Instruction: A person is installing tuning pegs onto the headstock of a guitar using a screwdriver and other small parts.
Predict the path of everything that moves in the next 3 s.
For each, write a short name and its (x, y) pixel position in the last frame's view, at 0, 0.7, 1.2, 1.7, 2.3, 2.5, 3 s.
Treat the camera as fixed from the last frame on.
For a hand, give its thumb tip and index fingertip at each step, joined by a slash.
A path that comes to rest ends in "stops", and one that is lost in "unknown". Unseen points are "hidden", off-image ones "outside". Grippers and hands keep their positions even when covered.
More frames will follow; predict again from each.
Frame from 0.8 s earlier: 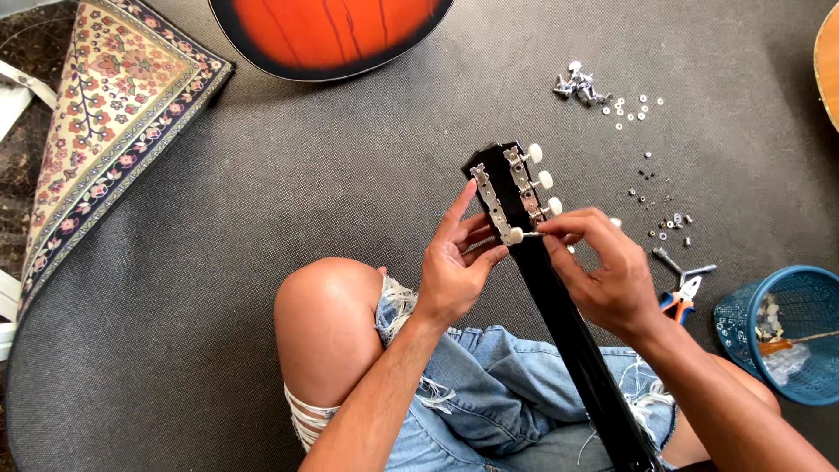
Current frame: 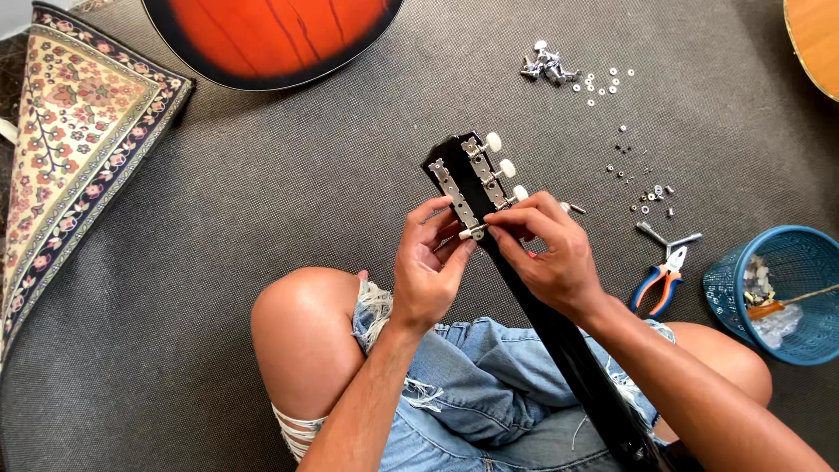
tuning peg with white knob: (472, 232) (465, 235) (460, 237) (458, 236) (451, 239) stops
left hand: (479, 243)/(451, 199) (468, 245)/(459, 235) (464, 244)/(457, 236) (463, 244)/(453, 237) (468, 237)/(454, 217) stops
right hand: (490, 228)/(488, 219) (487, 225)/(486, 218) (485, 228)/(485, 220) (483, 228)/(482, 221) (478, 230)/(477, 222) (489, 222)/(485, 219) (467, 244)/(467, 249)

